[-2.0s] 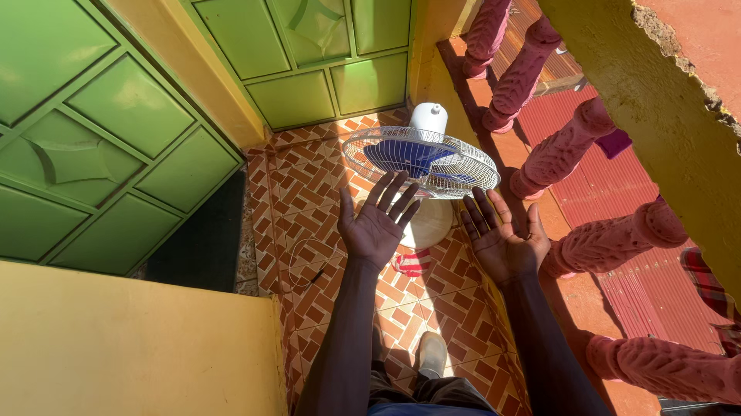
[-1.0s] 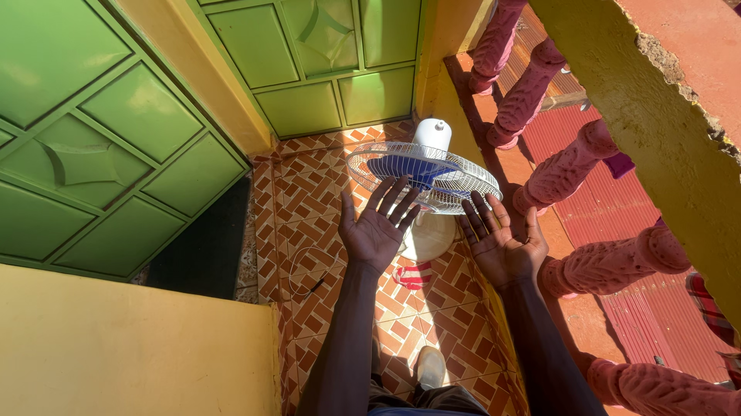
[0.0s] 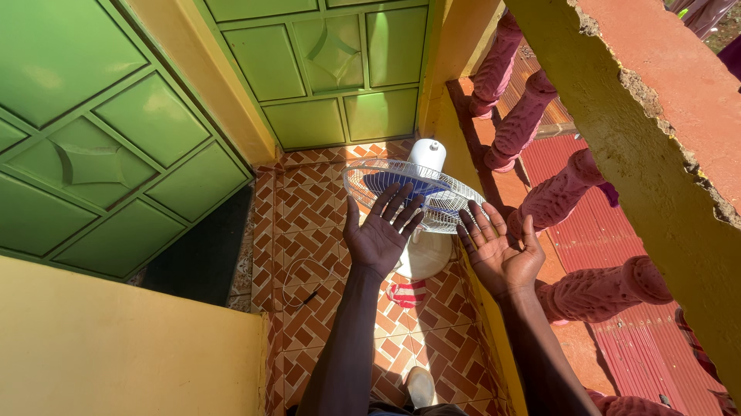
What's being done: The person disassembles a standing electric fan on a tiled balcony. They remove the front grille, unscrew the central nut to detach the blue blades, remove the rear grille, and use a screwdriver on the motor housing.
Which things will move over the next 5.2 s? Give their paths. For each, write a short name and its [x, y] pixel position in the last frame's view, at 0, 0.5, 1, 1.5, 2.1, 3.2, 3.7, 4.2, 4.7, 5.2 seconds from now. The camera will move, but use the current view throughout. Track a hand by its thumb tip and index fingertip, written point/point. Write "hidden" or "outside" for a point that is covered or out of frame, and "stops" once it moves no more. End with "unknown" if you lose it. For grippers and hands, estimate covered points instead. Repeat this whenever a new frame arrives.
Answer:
white wire front fan grille: [415, 215] [415, 215] [421, 199] [426, 200] [411, 188] [423, 202] stops
white standing fan with blue blades: [421, 190] [421, 190] [423, 178] [430, 180] [418, 169] [427, 182] stops
left hand: [346, 196]/[396, 184] [395, 171]/[415, 175] [373, 146]/[389, 154] [449, 189]/[444, 169] [406, 178]/[406, 145] [441, 181]/[434, 160] [445, 186]/[437, 166] [448, 183]/[435, 165] [451, 181]/[436, 165] [452, 184]/[441, 166]
right hand: [532, 214]/[484, 202] [480, 193]/[465, 191] [479, 174]/[474, 171] [496, 188]/[490, 186] [512, 195]/[506, 196] [472, 181]/[482, 190] [466, 191]/[483, 201] [464, 190]/[484, 198] [471, 188]/[489, 183] [451, 186]/[459, 172]

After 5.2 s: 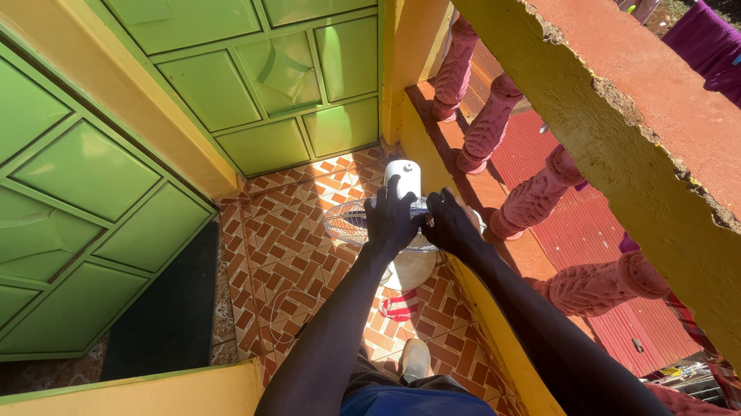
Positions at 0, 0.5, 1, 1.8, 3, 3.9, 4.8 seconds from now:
left hand: [426, 216]/[411, 199] [361, 208]/[348, 207] [363, 209]/[348, 216] [364, 208]/[352, 216] [356, 198]/[355, 209] [417, 241]/[416, 209] [375, 214]/[373, 206]
right hand: [426, 221]/[432, 205] [432, 221]/[442, 211] [436, 223]/[444, 214] [439, 225]/[444, 218] [440, 225]/[448, 218] [438, 228]/[448, 220] [491, 218]/[488, 224]

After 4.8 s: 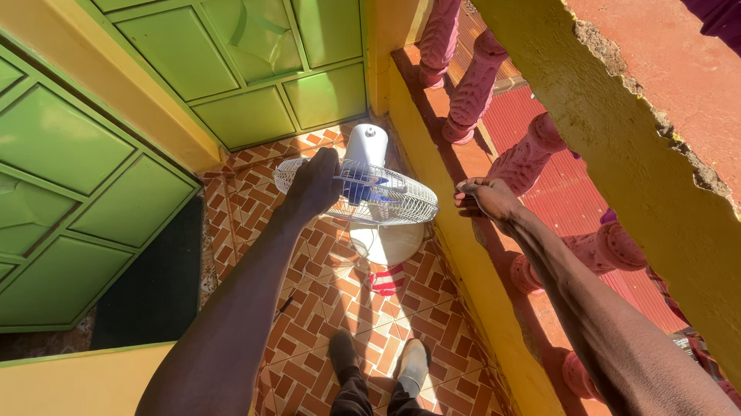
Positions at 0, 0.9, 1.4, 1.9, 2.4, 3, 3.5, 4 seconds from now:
white wire front fan grille: [357, 206] [376, 205] [371, 211] [373, 215] [367, 215] [352, 212] [363, 217] [391, 216]
white standing fan with blue blades: [361, 183] [380, 185] [373, 191] [374, 194] [369, 195] [354, 190] [360, 195] [387, 205]
left hand: [337, 180]/[333, 170] [360, 183]/[350, 173] [354, 193]/[344, 182] [352, 195]/[342, 184] [347, 200]/[338, 190] [361, 165]/[348, 157] [370, 143]/[356, 132] [339, 161]/[329, 146]
right hand: [463, 185]/[459, 191] [468, 200]/[450, 204] [457, 211]/[441, 212] [466, 216]/[451, 217] [462, 215]/[452, 219] [370, 185]/[381, 146] [369, 171]/[364, 144] [402, 154]/[404, 139]

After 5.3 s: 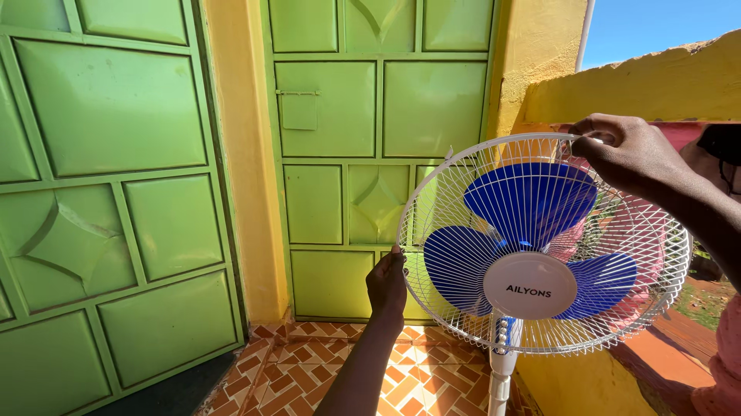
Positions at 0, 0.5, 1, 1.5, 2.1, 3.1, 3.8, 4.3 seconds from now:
white wire front fan grille: [530, 275] [533, 276] [537, 276] [539, 278] [548, 282] [547, 282] [553, 288] [557, 286]
white standing fan with blue blades: [519, 254] [520, 255] [523, 255] [525, 255] [531, 259] stops
left hand: [397, 253]/[408, 259] [406, 284]/[418, 287] [404, 283]/[408, 276] [401, 279]/[407, 278] [400, 280]/[409, 285] [406, 277]/[408, 281] [404, 278]/[412, 284] [408, 277]/[402, 279]
right hand: [577, 144]/[575, 137] [577, 144]/[574, 138] [587, 147]/[585, 135] [586, 143]/[583, 135] [592, 142]/[588, 136] [589, 145]/[589, 136] [598, 147]/[598, 140] [604, 146]/[607, 133]

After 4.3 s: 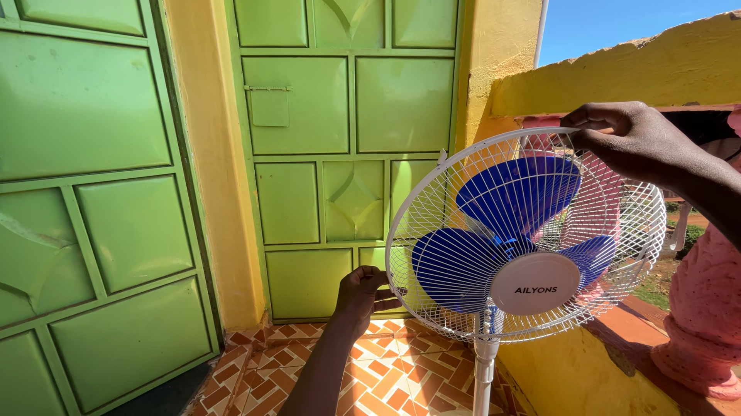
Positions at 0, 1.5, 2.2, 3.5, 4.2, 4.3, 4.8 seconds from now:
left hand: [389, 274]/[384, 277] [384, 272]/[391, 275] [385, 270]/[390, 274] [389, 280]/[399, 289] [385, 278]/[391, 285] stops
right hand: [570, 138]/[571, 126] [572, 138]/[572, 130] [569, 138]/[569, 132] [572, 141]/[571, 131] [566, 143]/[562, 130] [566, 142]/[562, 129] [560, 148]/[557, 135]

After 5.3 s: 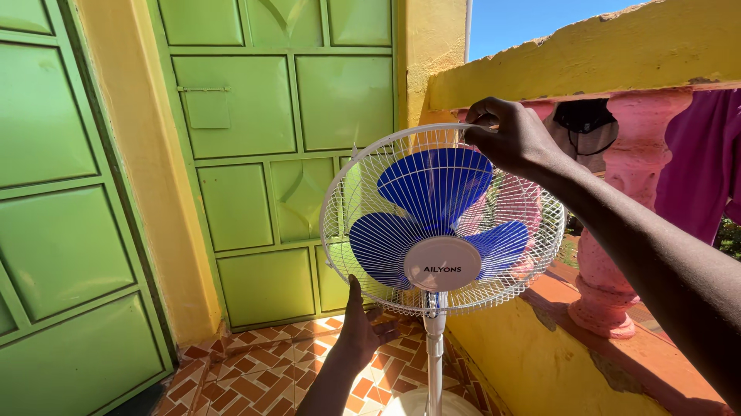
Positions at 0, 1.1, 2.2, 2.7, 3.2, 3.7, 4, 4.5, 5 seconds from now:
white wire front fan grille: [442, 254] [443, 265] [498, 376] outside outside outside outside outside outside
white standing fan with blue blades: [438, 233] [436, 234] [423, 240] stops
left hand: [350, 283]/[363, 292] [353, 298]/[388, 298] [339, 361]/[383, 359] [302, 389]/[322, 385] outside outside outside outside outside
right hand: [466, 135]/[471, 120] [484, 145]/[499, 125] [638, 294]/[631, 256] [543, 384]/[524, 392] outside outside outside outside outside

